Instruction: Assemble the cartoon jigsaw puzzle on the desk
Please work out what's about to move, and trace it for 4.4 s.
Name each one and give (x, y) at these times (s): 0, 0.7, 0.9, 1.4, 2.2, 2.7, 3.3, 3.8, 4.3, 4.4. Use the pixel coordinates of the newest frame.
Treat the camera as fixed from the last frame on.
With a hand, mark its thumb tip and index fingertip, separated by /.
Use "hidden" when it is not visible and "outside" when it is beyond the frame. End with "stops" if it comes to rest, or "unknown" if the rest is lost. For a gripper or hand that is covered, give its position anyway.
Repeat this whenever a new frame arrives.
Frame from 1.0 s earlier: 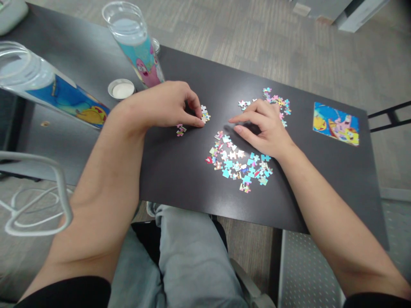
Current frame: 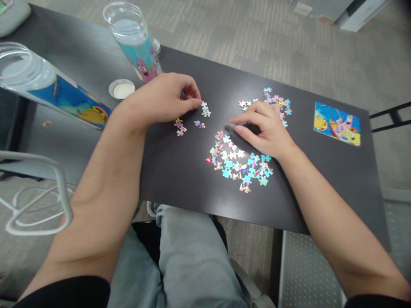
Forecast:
yellow and pink puzzle piece: (178, 122) (178, 122) (178, 122) (178, 122) hidden hidden (179, 122) (199, 112) (232, 108) hidden
pink patterned puzzle piece: (181, 131) (181, 131) (181, 131) (181, 131) (181, 131) (181, 131) (184, 131) (221, 136) hidden hidden
small bunch of pale puzzle pieces: (205, 110) (206, 111) (207, 114) (204, 112) (223, 115) (245, 107) hidden hidden hidden hidden
left hand: (208, 109)/(199, 106) (214, 118)/(207, 110) (216, 117)/(205, 113) (207, 107)/(199, 104) (221, 119)/(226, 115) (212, 88)/(213, 86) (177, 149)/(184, 133) (203, 165)/(211, 135) (232, 129)/(224, 70) (237, 108)/(225, 57)
right hand: (234, 126)/(227, 125) (234, 127)/(227, 125) (234, 127)/(227, 125) (233, 127)/(227, 125) (251, 110)/(240, 108) (278, 93)/(257, 87) (281, 88)/(259, 93) (279, 90)/(255, 92) unknown

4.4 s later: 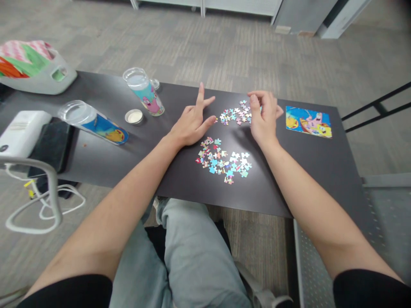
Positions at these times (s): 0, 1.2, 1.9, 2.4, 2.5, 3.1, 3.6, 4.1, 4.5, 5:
pile of mostly blue and white puzzle pieces: (223, 160) (223, 160) (223, 160) (204, 156) (198, 151) (193, 143) (202, 143) (208, 134) (206, 132) (195, 135)
left hand: (215, 119)/(204, 85) (219, 108)/(223, 101) (200, 153)/(190, 131) (181, 141)/(182, 125) (180, 140)/(183, 125) (203, 149)/(184, 125) (214, 153)/(194, 121) (216, 140)/(205, 116) (215, 137)/(201, 112) (194, 150)/(198, 137)
right hand: (252, 95)/(244, 97) (220, 124)/(233, 100) (241, 120)/(240, 105) (196, 163)/(204, 132) (191, 155)/(196, 129) (198, 121)/(200, 109) (219, 110)/(211, 106) (248, 108)/(220, 105) (247, 107)/(219, 106) (216, 138)/(217, 136)

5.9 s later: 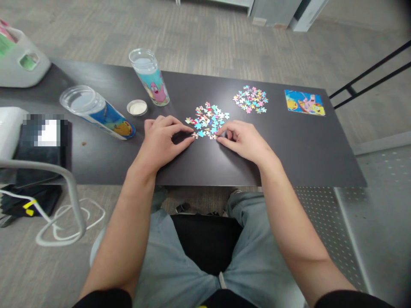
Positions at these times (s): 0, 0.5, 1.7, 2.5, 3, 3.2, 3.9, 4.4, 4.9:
white, blue and yellow puzzle piece: (195, 134) (194, 136) (205, 148) stops
white and pink puzzle piece: (213, 136) (210, 137) (219, 146) (217, 149) stops
left hand: (193, 138)/(192, 133) (194, 138)/(195, 136) (199, 147)/(207, 147) (203, 153)/(201, 147) (189, 135)/(188, 127) (187, 134)/(181, 114) (191, 134)/(193, 118) (191, 137)/(187, 121) (200, 137)/(187, 109)
right hand: (218, 140)/(218, 140) (214, 142)/(213, 141) (220, 150)/(219, 146) (219, 153)/(217, 147) (243, 139)/(242, 133) (237, 133)/(233, 122) (227, 122)/(217, 112) (228, 125)/(219, 107) (228, 131)/(220, 115)

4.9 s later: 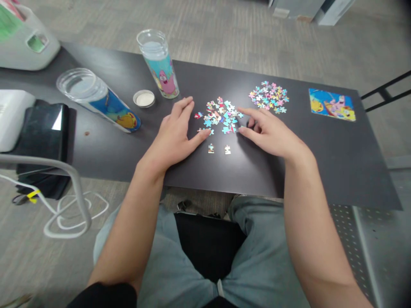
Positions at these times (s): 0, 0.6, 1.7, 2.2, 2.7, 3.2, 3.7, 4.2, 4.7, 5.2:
green and yellow puzzle piece: hidden hidden (191, 130) (197, 152) (197, 152) (197, 152) (197, 152) (197, 152) (197, 152) (196, 149)
red and blue puzzle piece: (198, 115) (198, 115) (198, 115) (198, 115) (198, 115) (190, 118) hidden hidden hidden hidden
turquoise puzzle piece: (209, 132) (209, 132) (209, 132) (209, 132) (209, 132) (199, 120) (191, 116) (188, 117) stops
left hand: (208, 136)/(197, 103) (200, 131)/(202, 113) (189, 133)/(190, 127) (200, 149)/(195, 145) (194, 121)/(189, 114) (193, 121)/(193, 113) (194, 126)/(195, 114) (206, 132)/(208, 118) (207, 136)/(213, 133) (200, 153)/(193, 145)
right hand: (241, 131)/(232, 113) (241, 131)/(235, 114) (242, 130)/(235, 117) (243, 130)/(237, 117) (239, 130)/(234, 117) (241, 130)/(235, 118) (240, 130)/(234, 117) (237, 131)/(232, 118) (238, 129)/(233, 118) (221, 138)/(211, 137)

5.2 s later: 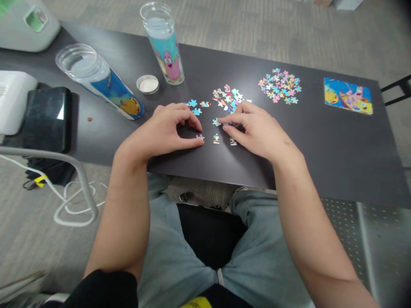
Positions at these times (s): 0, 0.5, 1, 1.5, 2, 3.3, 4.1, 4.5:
light blue puzzle piece: (216, 122) (218, 127) (215, 127) (216, 130) (217, 136) (213, 137) stops
left hand: (205, 142)/(197, 135) (205, 138)/(198, 134) (214, 130)/(212, 126) (214, 133)/(212, 130) (218, 139)/(213, 137) (200, 117)/(204, 109) (208, 119)/(212, 115) (224, 134)/(229, 126)
right hand: (226, 128)/(216, 127) (224, 127)/(217, 127) (218, 135)/(218, 136) (224, 139)/(224, 136) (220, 138)/(223, 137) (242, 126)/(230, 124) (260, 120)/(247, 118) (257, 123)/(245, 122)

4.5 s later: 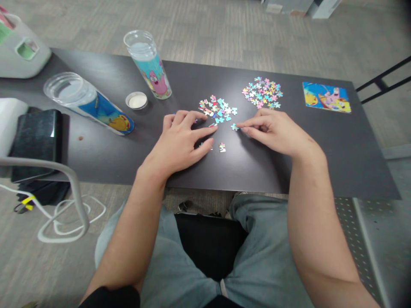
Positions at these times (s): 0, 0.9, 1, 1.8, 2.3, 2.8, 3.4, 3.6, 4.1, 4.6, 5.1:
dark blue and white puzzle piece: hidden (220, 114) (219, 113) (212, 126) (205, 130) (197, 134) (193, 135) stops
left hand: (213, 142)/(219, 134) (207, 140)/(212, 134) (204, 138)/(205, 131) (194, 128)/(202, 126) (188, 150)/(186, 143) (198, 136)/(195, 133) (193, 131)/(188, 126) (192, 130)/(187, 121) (195, 133)/(190, 122) stops
right hand: (245, 130)/(234, 129) (229, 129)/(219, 115) (229, 130)/(220, 117) (221, 133)/(215, 125) (212, 131)/(213, 129) (221, 123)/(217, 119) (229, 127)/(226, 119) (215, 126)/(207, 111) (210, 126)/(203, 110) (217, 125)/(211, 117) (201, 120)/(202, 107)

